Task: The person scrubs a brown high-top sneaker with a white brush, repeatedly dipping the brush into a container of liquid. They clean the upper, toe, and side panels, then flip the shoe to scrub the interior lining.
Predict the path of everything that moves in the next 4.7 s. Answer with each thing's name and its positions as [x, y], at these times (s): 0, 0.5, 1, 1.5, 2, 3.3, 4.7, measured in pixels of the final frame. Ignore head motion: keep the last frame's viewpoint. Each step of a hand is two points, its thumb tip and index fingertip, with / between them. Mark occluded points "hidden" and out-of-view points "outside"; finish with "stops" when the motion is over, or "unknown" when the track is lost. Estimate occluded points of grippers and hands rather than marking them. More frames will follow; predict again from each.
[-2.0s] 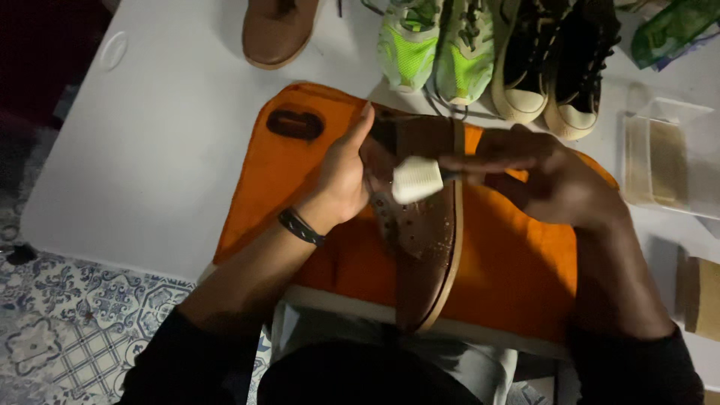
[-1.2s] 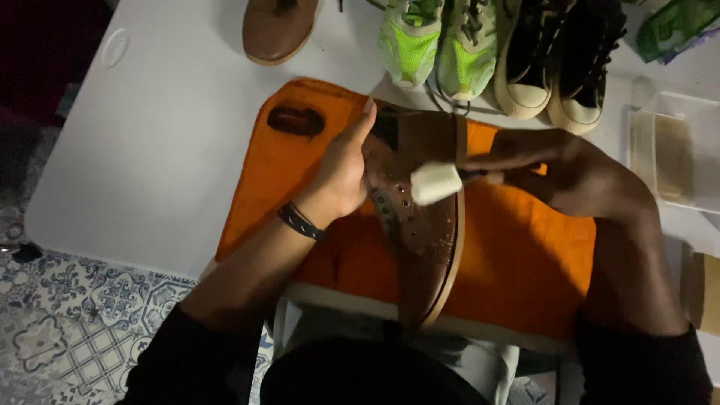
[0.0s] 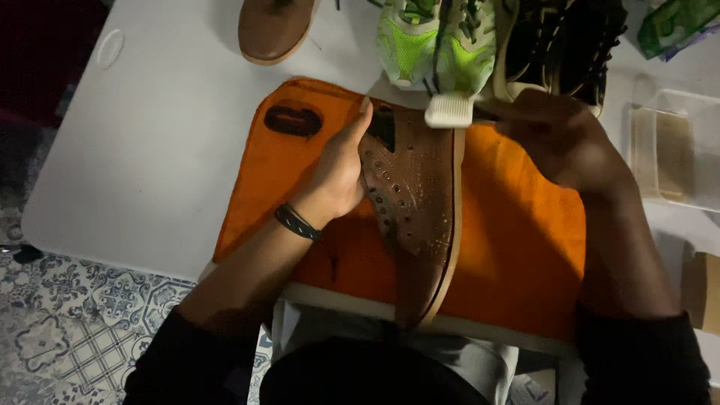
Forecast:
white brush with dark handle: [470, 110] [469, 169] [474, 128] [467, 196] [468, 176] [425, 165] [458, 153]
left hand: [364, 103]/[379, 100] [363, 101]/[385, 102] [364, 100]/[383, 114] [362, 101]/[374, 96] [361, 103]/[367, 97] [369, 101]/[383, 95] [373, 103]/[370, 97]
right hand: [499, 128]/[485, 99] [498, 177]/[475, 155] [504, 143]/[486, 120] [496, 197]/[470, 183] [503, 176]/[478, 166] [461, 171]/[437, 153] [491, 155]/[468, 140]

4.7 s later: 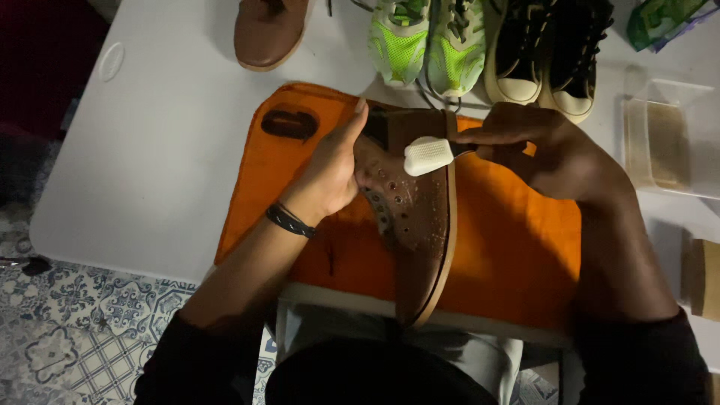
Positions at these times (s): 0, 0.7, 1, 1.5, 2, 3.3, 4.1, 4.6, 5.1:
white brush with dark handle: [449, 151] [417, 166] [416, 184] [416, 159] [418, 106] [421, 110] [451, 100] [456, 132] [462, 135]
left hand: [365, 105]/[364, 100] [365, 104]/[371, 120] [364, 103]/[373, 120] [362, 105]/[372, 94] [372, 95]/[369, 102] [334, 87]/[361, 105] [334, 92]/[382, 95] [337, 92]/[380, 120] [336, 94]/[367, 131]
right hand: [481, 151]/[457, 137] [449, 170]/[426, 146] [455, 178]/[422, 163] [441, 163]/[424, 142] [441, 108]/[428, 92] [442, 114]/[436, 103] [475, 104]/[459, 89] [480, 140]/[460, 121] [481, 141]/[465, 117]

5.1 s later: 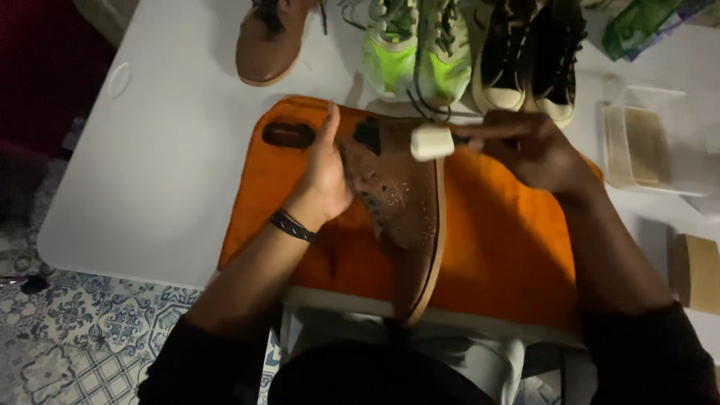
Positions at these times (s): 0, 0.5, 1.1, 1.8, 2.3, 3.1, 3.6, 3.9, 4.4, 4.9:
white brush with dark handle: [452, 141] [455, 139] [454, 195] [438, 187] [412, 143] [461, 212] [457, 218] [453, 183] [459, 189] [436, 171]
left hand: [333, 105]/[363, 139] [337, 106]/[345, 128] [333, 106]/[384, 120] [340, 116]/[355, 124] [336, 111]/[366, 130] [332, 103]/[368, 149] [340, 105]/[373, 130] [351, 123]/[367, 121] [363, 127]/[379, 167] [353, 127]/[398, 209]
right hand: [471, 146]/[455, 124] [476, 153]/[466, 139] [474, 200]/[455, 182] [452, 193]/[437, 176] [435, 144]/[430, 145] [491, 216]/[467, 199] [488, 222]/[464, 204] [484, 190]/[462, 169] [491, 198]/[470, 172] [462, 177]/[442, 157]

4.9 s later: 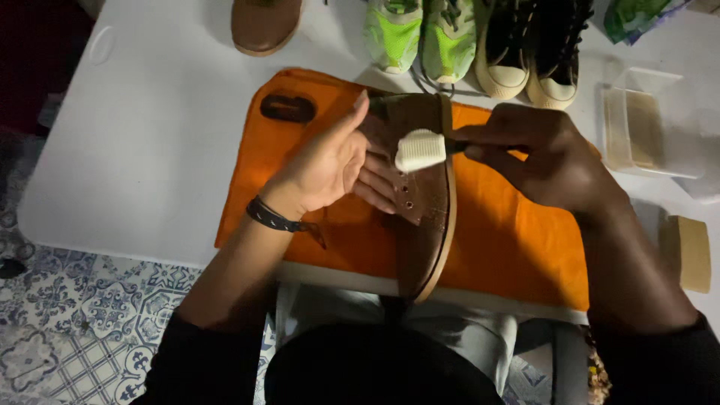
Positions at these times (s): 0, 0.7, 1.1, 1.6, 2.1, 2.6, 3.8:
white brush with dark handle: [444, 146] [429, 167] [436, 199] [448, 167] [445, 198] [533, 94] [536, 96]
left hand: [361, 98]/[404, 186] [352, 96]/[402, 181] [352, 96]/[396, 184] [354, 93]/[339, 178] [353, 96]/[378, 189] [341, 84]/[363, 99] [346, 137]/[384, 102]
right hand: [470, 153]/[451, 132] [452, 171]/[432, 150] [454, 198]/[431, 181] [471, 165]/[452, 147] [459, 197]/[443, 182] [544, 117]/[538, 105] [544, 113]/[538, 114]

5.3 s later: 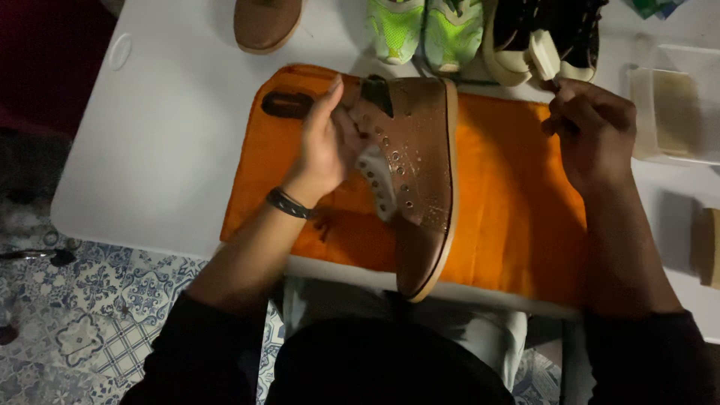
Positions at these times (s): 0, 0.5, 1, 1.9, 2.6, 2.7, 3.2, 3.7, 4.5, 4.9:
unlaced brown high-top sneaker: [409, 177] [435, 185] [447, 180] [443, 169] stops
white brush with dark handle: [550, 74] [567, 68] [576, 67] [565, 70] [566, 71] [560, 71] [630, 49] [696, 99] [677, 100] [675, 101]
left hand: [342, 89]/[354, 88] [475, 99]/[460, 111] [551, 113]/[473, 122] [334, 41]/[339, 78] [338, 85]/[348, 98] [335, 84]/[336, 111] [351, 81]/[361, 98] [352, 82]/[358, 98] [353, 80]/[356, 94] [349, 91]/[358, 97]
right hand: [560, 96]/[552, 110] [576, 89]/[568, 88] [585, 83]/[569, 86] [575, 105]/[574, 125] [567, 97]/[555, 102] [562, 94]/[543, 101] [638, 81]/[618, 68] outside/[698, 115] [690, 130]/[683, 123] [692, 137]/[682, 130]

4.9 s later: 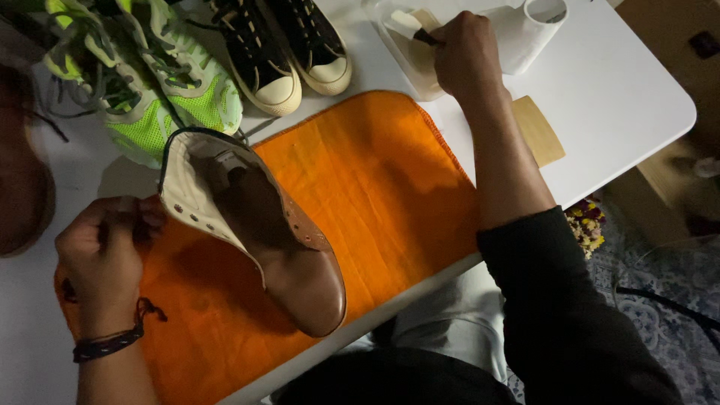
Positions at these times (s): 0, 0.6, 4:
white brush with dark handle: [416, 32] [415, 34] [363, 230]
left hand: [132, 213]/[145, 212] [129, 202]/[154, 215] [250, 222]/[186, 177]
right hand: [448, 51]/[439, 49] [452, 59]/[446, 60] [397, 215]/[373, 228]

